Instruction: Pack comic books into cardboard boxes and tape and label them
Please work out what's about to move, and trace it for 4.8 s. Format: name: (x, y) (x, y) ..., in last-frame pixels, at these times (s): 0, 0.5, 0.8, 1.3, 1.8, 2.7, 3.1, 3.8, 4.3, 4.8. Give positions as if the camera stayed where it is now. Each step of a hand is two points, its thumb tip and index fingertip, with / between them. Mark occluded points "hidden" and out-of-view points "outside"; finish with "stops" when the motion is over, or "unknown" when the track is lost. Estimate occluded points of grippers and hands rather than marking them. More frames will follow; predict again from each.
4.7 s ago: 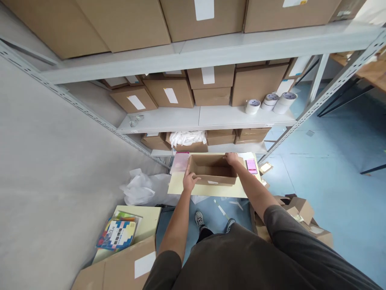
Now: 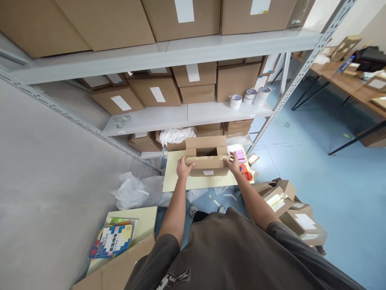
brown cardboard box: (206, 160) (205, 159) (205, 160) (195, 161) (196, 159) (197, 159) (197, 163) (192, 164) stops
orange and blue tape dispenser: (245, 172) (245, 172) (245, 172) (245, 172) (243, 170) (241, 166) (212, 152) (199, 157) stops
left hand: (194, 163)/(183, 156) (188, 142)/(185, 140) (191, 153)/(187, 149) (184, 155)/(177, 153) (184, 155)/(176, 152) (184, 155)/(177, 152) (185, 156)/(177, 153) (183, 152)/(183, 150) (190, 150)/(194, 152) (191, 149)/(193, 152)

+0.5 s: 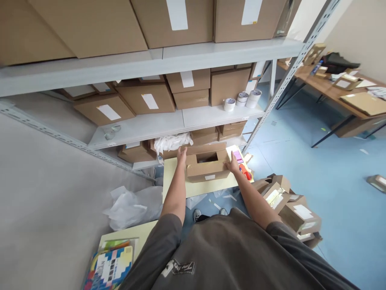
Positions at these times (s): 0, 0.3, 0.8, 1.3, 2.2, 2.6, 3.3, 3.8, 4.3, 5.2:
brown cardboard box: (207, 164) (207, 164) (196, 167) (197, 164) (198, 164) (198, 168) (195, 169) stops
orange and blue tape dispenser: (245, 172) (245, 172) (245, 172) (244, 169) (241, 167) (214, 156) (201, 162) (200, 162) (202, 160) (210, 158)
left hand: (187, 147)/(183, 146) (191, 158)/(186, 154) (184, 162)/(176, 160) (184, 161)/(175, 159) (184, 161)/(176, 159) (185, 162)/(176, 160) (183, 158)/(183, 156) (192, 156)/(195, 158) (192, 155)/(194, 158) (169, 161)/(172, 161)

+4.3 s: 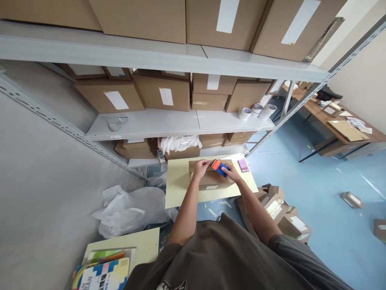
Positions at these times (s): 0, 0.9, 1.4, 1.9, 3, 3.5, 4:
brown cardboard box: (211, 176) (211, 176) (211, 176) (212, 174) (197, 171) (183, 174) (212, 170)
orange and blue tape dispenser: (220, 168) (228, 166) (221, 167) (218, 167) (223, 163) (180, 161) (209, 160)
left hand: (211, 161)/(211, 164) (183, 164)/(185, 164) (182, 169)/(182, 171) (189, 168)/(187, 169) (174, 169)/(173, 171) (164, 160)/(167, 161) (194, 158)/(194, 160)
right hand: (221, 168)/(225, 172) (226, 165)/(235, 167) (219, 166)/(229, 167) (215, 167)/(223, 168) (221, 160)/(229, 163) (178, 159)/(189, 156) (206, 159)/(214, 158)

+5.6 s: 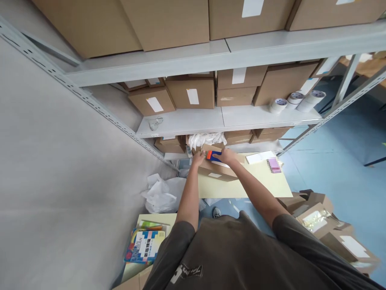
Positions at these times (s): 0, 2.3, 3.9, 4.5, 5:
brown cardboard box: (219, 165) (235, 167) (235, 162) (226, 163) (225, 163)
orange and blue tape dispenser: (214, 155) (236, 154) (269, 179) stops
left hand: (206, 150)/(205, 152) (223, 151)/(222, 152) (228, 153)/(225, 155) (215, 169)/(211, 167) (218, 165)/(212, 160)
right hand: (214, 155)/(222, 155) (234, 154)/(243, 152) unknown

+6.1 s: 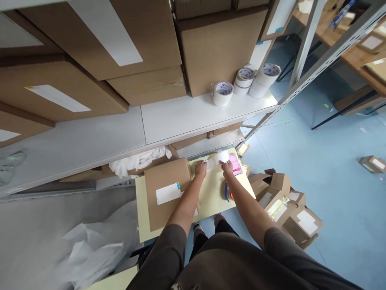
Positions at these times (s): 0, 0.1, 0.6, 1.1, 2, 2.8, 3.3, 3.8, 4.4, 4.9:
white adhesive label: (214, 161) (214, 163) (215, 165) (217, 164) (218, 167) (183, 181) (182, 183) (182, 181) (182, 181) (198, 195)
left hand: (206, 170)/(208, 166) (206, 171)/(208, 165) (213, 165)/(212, 166) (212, 165)/(213, 165) (215, 174)/(215, 170) (194, 199)/(191, 194) (194, 200)/(191, 196) (193, 198)/(190, 193) (195, 198)/(192, 194) (204, 204)/(202, 199)
right hand: (219, 160)/(224, 161) (219, 161)/(223, 163) (222, 164)/(226, 168) (227, 162)/(229, 161) (217, 171)/(221, 170) (202, 199)/(201, 196) (199, 199)/(199, 198) (199, 196)/(199, 195) (200, 197)/(200, 196) (201, 205)/(200, 202)

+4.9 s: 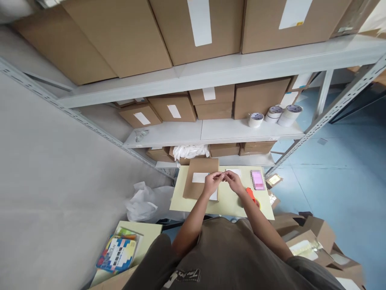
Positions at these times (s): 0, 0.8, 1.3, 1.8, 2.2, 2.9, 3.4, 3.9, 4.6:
white adhesive label: (222, 173) (220, 180) (221, 181) (221, 179) (220, 180) (178, 167) (162, 173) (186, 174) (205, 178)
label backing paper: hidden hidden hidden hidden hidden (207, 172) (189, 150) hidden hidden
left hand: (225, 176)/(224, 175) (223, 180)/(223, 178) (222, 181)/(224, 179) (222, 179)/(222, 178) (223, 181)/(223, 181) (171, 168)/(176, 171) (157, 175)/(163, 177) (187, 188)/(187, 183) (202, 184)/(200, 188)
right hand: (223, 175)/(222, 177) (222, 179)/(221, 182) (223, 179)/(222, 183) (224, 181)/(224, 183) (225, 183)/(227, 184) (210, 172)/(215, 175) (186, 149)/(189, 149) (186, 180)/(189, 183) (207, 183)/(211, 182)

